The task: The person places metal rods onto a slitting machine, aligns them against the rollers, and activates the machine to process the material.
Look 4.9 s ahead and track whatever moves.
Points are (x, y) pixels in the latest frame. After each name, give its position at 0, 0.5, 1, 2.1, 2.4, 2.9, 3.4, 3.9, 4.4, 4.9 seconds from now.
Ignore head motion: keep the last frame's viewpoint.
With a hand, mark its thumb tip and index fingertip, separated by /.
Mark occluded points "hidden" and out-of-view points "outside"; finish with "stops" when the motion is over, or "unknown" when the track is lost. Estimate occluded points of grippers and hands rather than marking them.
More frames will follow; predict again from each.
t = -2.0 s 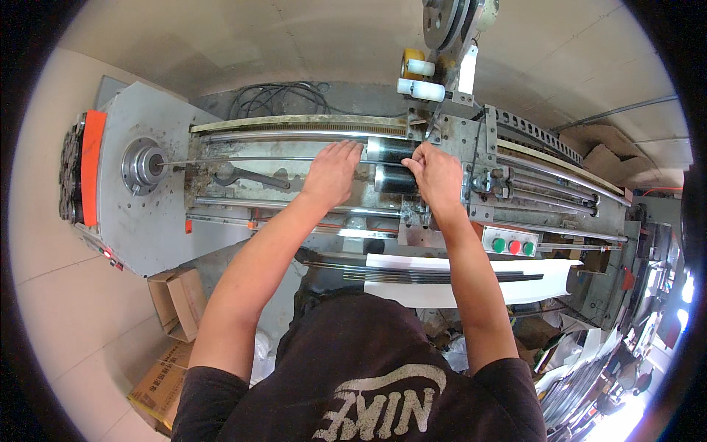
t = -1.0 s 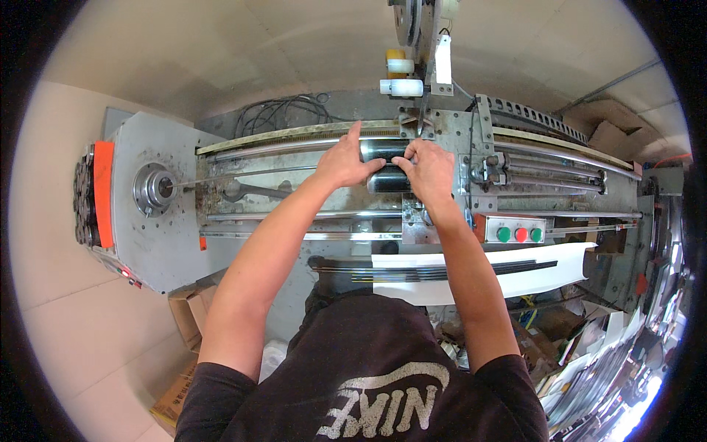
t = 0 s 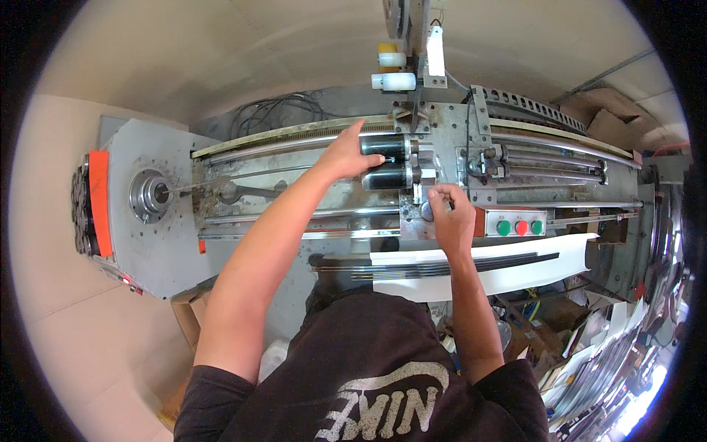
left hand: (382, 161)/(359, 120) (358, 161)/(348, 129) (339, 169)/(332, 166) (381, 163)/(362, 120) (373, 160)/(354, 123) (369, 152)/(358, 155) (369, 156)/(357, 159) (367, 157)/(361, 161) (368, 163)/(362, 166) (368, 153)/(361, 158)
right hand: (431, 189)/(433, 189) (433, 226)/(436, 223) (433, 222)/(436, 219) (437, 224)/(439, 221) (427, 215)/(427, 213) (376, 170)/(383, 147) (377, 154)/(378, 152) (377, 153)/(375, 147) (378, 169)/(378, 170) (420, 254)/(420, 250)

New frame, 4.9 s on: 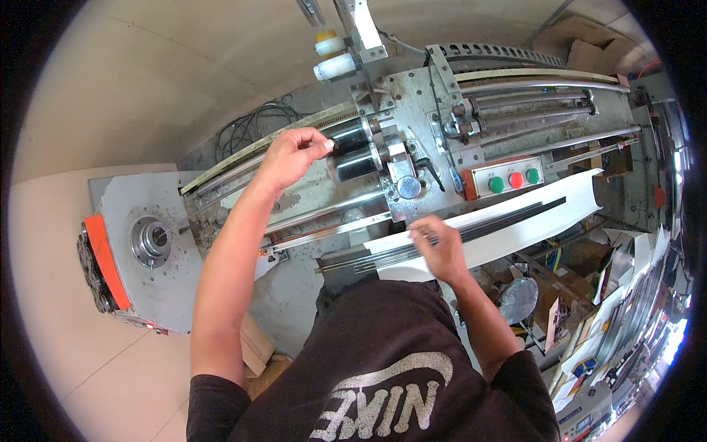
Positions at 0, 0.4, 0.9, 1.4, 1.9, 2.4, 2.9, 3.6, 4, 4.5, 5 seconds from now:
thin black-wrapped metal rod: (252, 186) (251, 184) (240, 183) (241, 181) (237, 187) (237, 189) (236, 190) (241, 189) (245, 187) stops
small white tape roll: hidden hidden hidden hidden (430, 209) (344, 160) (343, 152) (345, 151) (339, 135) stops
left hand: (329, 146)/(326, 152) (330, 148)/(328, 154) (331, 142)/(329, 150) (330, 143)/(327, 148) (332, 142)/(328, 145) (336, 140)/(329, 142) (338, 143)/(338, 141) (339, 151)/(341, 150) (335, 149)/(322, 141) stops
right hand: (412, 233)/(411, 229) (439, 201)/(424, 174) (434, 193)/(420, 174) (435, 191)/(422, 177) (426, 216)/(433, 205) (347, 173)/(354, 162) (344, 164)/(351, 153) (348, 156)/(351, 149) (349, 121)/(344, 127) stops

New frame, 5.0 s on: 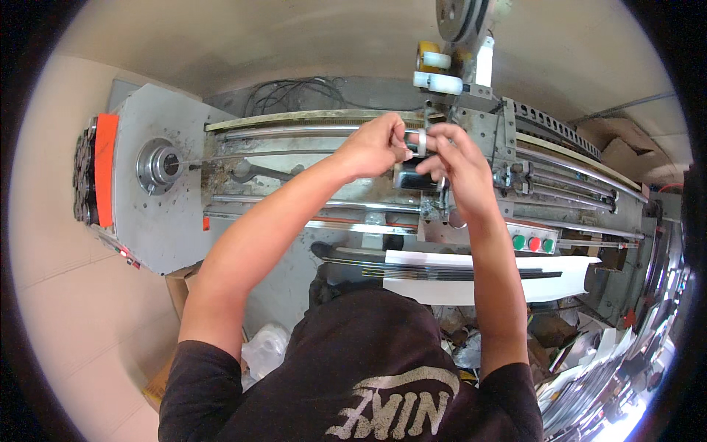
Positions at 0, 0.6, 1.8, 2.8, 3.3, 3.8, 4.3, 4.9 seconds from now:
thin black-wrapped metal rod: (303, 152) (305, 154) (303, 153) (329, 152) (426, 252) (440, 258) (434, 259) (434, 259)
left hand: (403, 154)/(397, 141) (400, 157)/(394, 144) (401, 150)/(396, 146) (328, 167)/(331, 143) (306, 239)/(306, 233) (355, 258)/(355, 252) (368, 269)/(365, 260) (368, 267)/(365, 262)
right hand: (439, 140)/(428, 135) (430, 138)/(420, 130) (448, 234)/(450, 225) (365, 153)/(356, 153) (520, 261)/(513, 254) (512, 273)/(515, 266) (448, 283)/(450, 275) (447, 276)/(447, 268)

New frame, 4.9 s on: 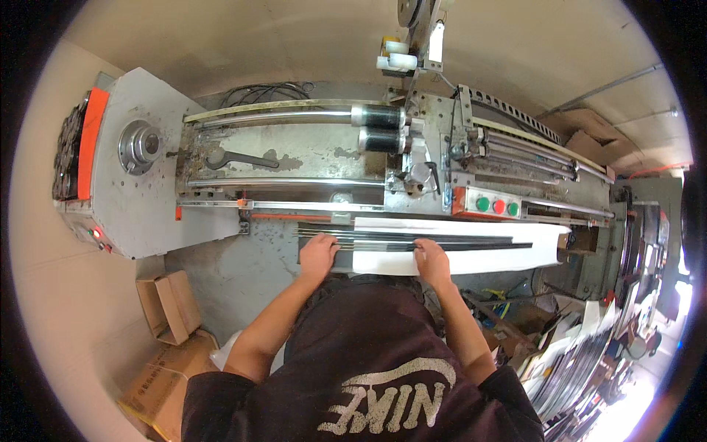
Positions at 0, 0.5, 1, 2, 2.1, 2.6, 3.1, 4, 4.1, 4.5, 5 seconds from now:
thin black-wrapped metal rod: (409, 244) (422, 249) (422, 165) (413, 144) (410, 144) (410, 145) stops
clear film strip: hidden hidden hidden hidden hidden hidden hidden (361, 109) (360, 111) (365, 112) (380, 101)
left hand: (337, 247)/(334, 242) (323, 253)/(322, 248) (308, 164)/(315, 156) (330, 142)/(333, 132) (330, 140)/(331, 128) (341, 123)/(339, 108) (381, 95)/(377, 88) (340, 139)/(346, 134) (340, 147)/(344, 140) (340, 150)/(332, 144) (371, 130)/(358, 119)
right hand: (416, 251)/(416, 244) (411, 257)/(408, 248) (441, 171)/(439, 162) (434, 147)/(436, 140) (431, 148)/(433, 142) (411, 146)/(414, 139) (412, 148)/(413, 140) stops

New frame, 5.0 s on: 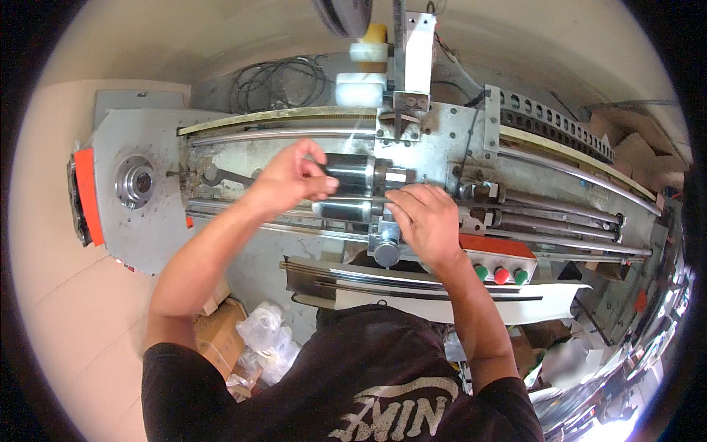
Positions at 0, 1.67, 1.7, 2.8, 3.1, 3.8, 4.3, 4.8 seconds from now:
thin black-wrapped metal rod: (398, 200) (391, 199) (392, 200) (390, 199) (389, 195) (407, 193) (410, 190) (406, 183)
left hand: (336, 183)/(324, 164) (357, 207)/(352, 199) (357, 207)/(352, 200) (303, 201)/(298, 196) (302, 195)/(296, 193) (348, 223)/(348, 186) (353, 215)/(377, 188) (349, 211)/(376, 185)
right hand: (394, 209)/(394, 198) (394, 207)/(396, 196) (394, 207)/(396, 197) (365, 204)/(371, 198) (389, 200)/(391, 186) (417, 193)/(418, 192) (417, 194)/(418, 188) (504, 286)/(526, 276)

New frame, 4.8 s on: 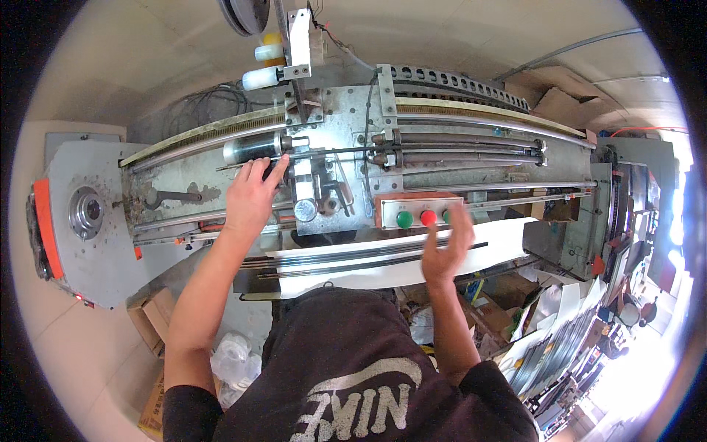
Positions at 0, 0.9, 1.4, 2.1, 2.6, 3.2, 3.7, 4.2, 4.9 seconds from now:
thin black-wrapped metal rod: (315, 154) (323, 149) (314, 147) (315, 143) (313, 140) (313, 140) (302, 143) (300, 142) (296, 140)
left hand: (271, 191)/(288, 158) (267, 188)/(282, 155) (254, 182)/(272, 152) (243, 182)/(264, 147) (244, 187)/(263, 145) (247, 185)/(245, 135) (215, 185)/(198, 141) (205, 176)/(195, 140) (203, 167)/(195, 144)
right hand: (433, 225)/(450, 206) (372, 254)/(372, 233) (369, 270)/(365, 254) (380, 280)/(377, 265) (381, 262)/(385, 236) (333, 177)/(352, 130) stops

